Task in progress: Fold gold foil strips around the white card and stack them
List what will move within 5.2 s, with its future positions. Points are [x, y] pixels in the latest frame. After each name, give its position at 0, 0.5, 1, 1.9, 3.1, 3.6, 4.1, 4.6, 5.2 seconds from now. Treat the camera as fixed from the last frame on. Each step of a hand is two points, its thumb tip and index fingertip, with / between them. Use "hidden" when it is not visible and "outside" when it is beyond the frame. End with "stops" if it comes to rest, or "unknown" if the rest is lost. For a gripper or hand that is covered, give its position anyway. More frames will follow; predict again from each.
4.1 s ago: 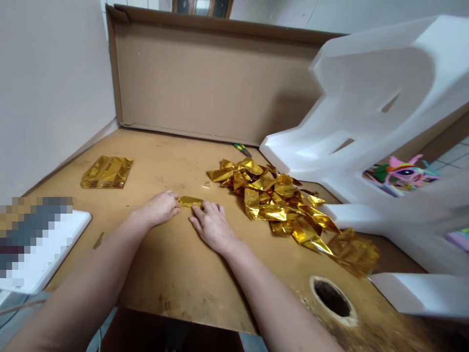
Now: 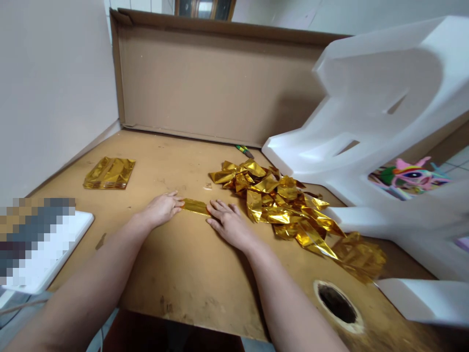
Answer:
left hand: [180, 208]/[187, 206] [180, 208]/[187, 206] [180, 202]/[181, 207] [178, 201]/[182, 193] [181, 206]/[185, 205] [181, 203]/[185, 204] [183, 206]/[187, 210] [184, 209]/[186, 209] [192, 214]/[195, 209]
right hand: [206, 217]/[203, 206] [208, 216]/[204, 217] [213, 207]/[211, 215] [215, 205]/[212, 209] [205, 205]/[200, 208] [202, 208]/[195, 205] [199, 216]/[196, 207] [208, 209]/[204, 209] [197, 217]/[197, 212]

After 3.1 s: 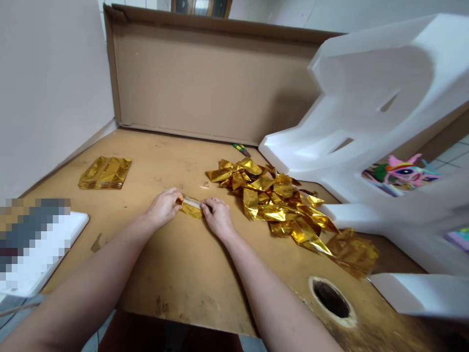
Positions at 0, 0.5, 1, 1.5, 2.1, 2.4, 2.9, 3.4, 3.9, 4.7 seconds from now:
left hand: [179, 205]/[183, 204] [178, 202]/[183, 203] [180, 205]/[184, 209] [181, 208]/[184, 208] [189, 213]/[193, 208] [188, 212]/[193, 210] [183, 210]/[185, 209] [181, 207]/[181, 209] [183, 208]/[190, 208] [185, 209]/[186, 208]
right hand: [202, 204]/[197, 206] [199, 207]/[192, 204] [196, 215]/[193, 206] [205, 207]/[201, 208] [194, 215]/[194, 211] [190, 214]/[189, 205] [191, 220]/[190, 206] [197, 216]/[192, 207] [193, 215]/[192, 201] [191, 219]/[191, 202]

